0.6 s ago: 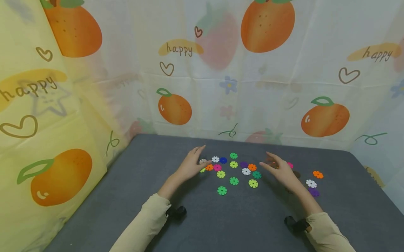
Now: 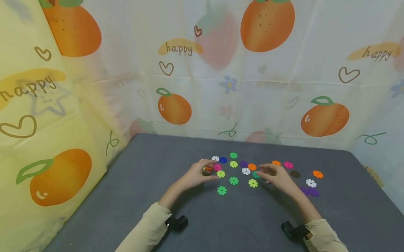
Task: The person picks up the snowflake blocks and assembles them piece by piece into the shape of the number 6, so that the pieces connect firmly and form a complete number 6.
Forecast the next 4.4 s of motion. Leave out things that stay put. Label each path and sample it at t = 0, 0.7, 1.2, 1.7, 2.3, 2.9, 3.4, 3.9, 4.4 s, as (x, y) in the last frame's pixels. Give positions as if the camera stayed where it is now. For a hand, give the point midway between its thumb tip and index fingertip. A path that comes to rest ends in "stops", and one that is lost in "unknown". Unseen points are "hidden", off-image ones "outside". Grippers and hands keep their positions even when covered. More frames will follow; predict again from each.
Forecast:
light green snowflake block: (222, 190) (222, 190) (221, 190) (222, 188) (226, 174) (227, 171) (227, 172) (229, 173) (229, 175)
yellow snowflake block: (253, 183) (253, 183) (253, 185) (253, 186) (243, 175) (237, 172) stops
left hand: (214, 170) (219, 188) (219, 190) (219, 185) (221, 173) (222, 169) (223, 170) stops
right hand: (253, 170) (250, 181) (250, 183) (250, 184) (239, 173) (235, 172) (234, 173) stops

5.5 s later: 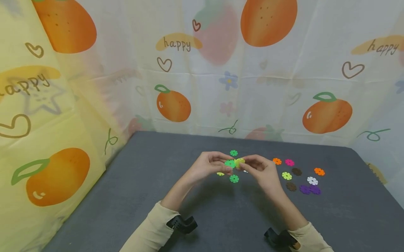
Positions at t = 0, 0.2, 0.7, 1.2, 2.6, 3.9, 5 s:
light green snowflake block: (230, 165) (229, 161) (230, 163) (230, 161) (226, 167) (219, 170) (221, 174)
yellow snowflake block: (239, 163) (242, 161) (241, 163) (242, 161) (232, 166) (227, 166) (230, 170)
light green snowflake block: (234, 178) (234, 178) (234, 178) (234, 178) (234, 178) (239, 171) (238, 172)

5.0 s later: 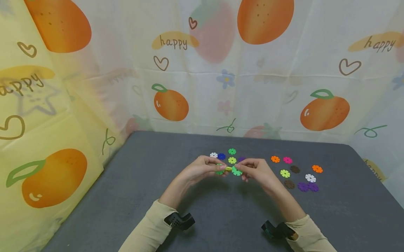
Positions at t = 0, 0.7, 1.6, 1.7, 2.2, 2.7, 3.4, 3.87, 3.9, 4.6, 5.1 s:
light green snowflake block: (220, 173) (219, 168) (218, 176) (218, 178) (215, 175) (214, 174) (211, 171) (211, 171) (211, 171) (213, 174) (214, 177)
yellow snowflake block: (228, 169) (228, 165) (225, 173) (225, 174) (221, 172) (220, 170) (217, 167) (218, 166) (218, 166) (218, 170) (220, 170)
light green snowflake block: (237, 171) (236, 165) (232, 171) (233, 172) (228, 170) (227, 168) (224, 164) (225, 164) (225, 164) (226, 167) (226, 168)
dark green snowflake block: hidden hidden hidden hidden (255, 171) (255, 170) (237, 164) (232, 166) stops
right hand: (232, 166) (233, 163) (229, 167) (230, 166) (248, 163) (252, 170) (234, 164) (229, 168) stops

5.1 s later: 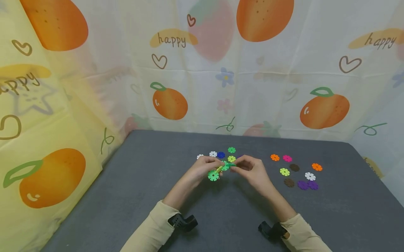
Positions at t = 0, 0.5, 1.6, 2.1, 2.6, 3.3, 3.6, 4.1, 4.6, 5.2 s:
light green snowflake block: (213, 176) (214, 177) (213, 180) (211, 178) (211, 179) (211, 182) (212, 182) (210, 177) (203, 170) (207, 176)
yellow snowflake block: (219, 169) (219, 170) (217, 173) (216, 172) (215, 172) (216, 175) (217, 175) (216, 170) (208, 163) (214, 168)
light green snowflake block: (225, 167) (223, 167) (223, 170) (221, 169) (221, 170) (222, 172) (222, 172) (221, 168) (215, 162) (220, 167)
dark green snowflake block: (231, 165) (229, 165) (229, 167) (228, 165) (228, 167) (228, 169) (229, 169) (227, 164) (222, 158) (227, 164)
white snowflake block: (244, 166) (244, 166) (245, 168) (239, 165) (237, 166) (235, 169) (235, 169) (237, 163) (244, 159) (237, 164)
right hand: (227, 166) (241, 163) (242, 167) (236, 161) (233, 164) (232, 166) (232, 166) (233, 161) (240, 157) (233, 161)

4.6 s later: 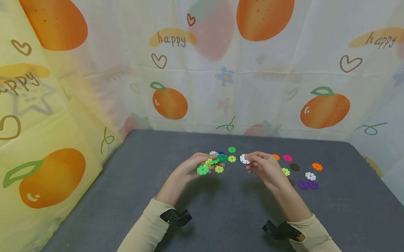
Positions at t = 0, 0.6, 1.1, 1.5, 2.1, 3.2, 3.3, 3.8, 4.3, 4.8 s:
light green snowflake block: (203, 170) (207, 176) (211, 179) (211, 180) (209, 174) (205, 182) (205, 182) (209, 182) stops
yellow snowflake block: (208, 163) (214, 168) (216, 171) (216, 173) (215, 168) (210, 175) stops
light green snowflake block: (215, 162) (221, 167) (222, 169) (222, 170) (220, 167) (215, 171) (215, 172) (214, 170) stops
dark green snowflake block: (222, 158) (227, 164) (229, 165) (228, 167) (226, 163) (222, 169) (221, 169) (219, 165) stops
white snowflake block: (244, 159) (238, 164) (236, 165) (235, 167) (234, 162) (228, 167) (228, 167) (225, 163) stops
orange snowflake block: hidden hidden hidden hidden hidden (250, 162) (251, 164) (238, 163) (232, 165) (231, 165)
left hand: (217, 159) (222, 163) (223, 165) (223, 166) (222, 163) (222, 167) (222, 166) (219, 162) stops
right hand: (240, 157) (234, 161) (232, 163) (232, 164) (232, 159) (247, 162) (248, 163) (234, 163) (229, 166) (228, 165)

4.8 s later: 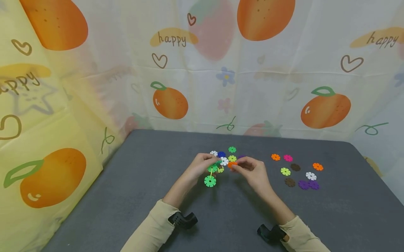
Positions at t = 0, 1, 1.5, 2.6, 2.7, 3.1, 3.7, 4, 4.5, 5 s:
light green snowflake block: (210, 181) (210, 184) (210, 182) (209, 183) (210, 184) (212, 185) (213, 189) (209, 187) (209, 186) (210, 190)
right hand: (228, 165) (227, 167) (229, 162) (235, 162) (234, 161) (231, 161) (232, 163) (233, 160) (235, 160) (232, 163)

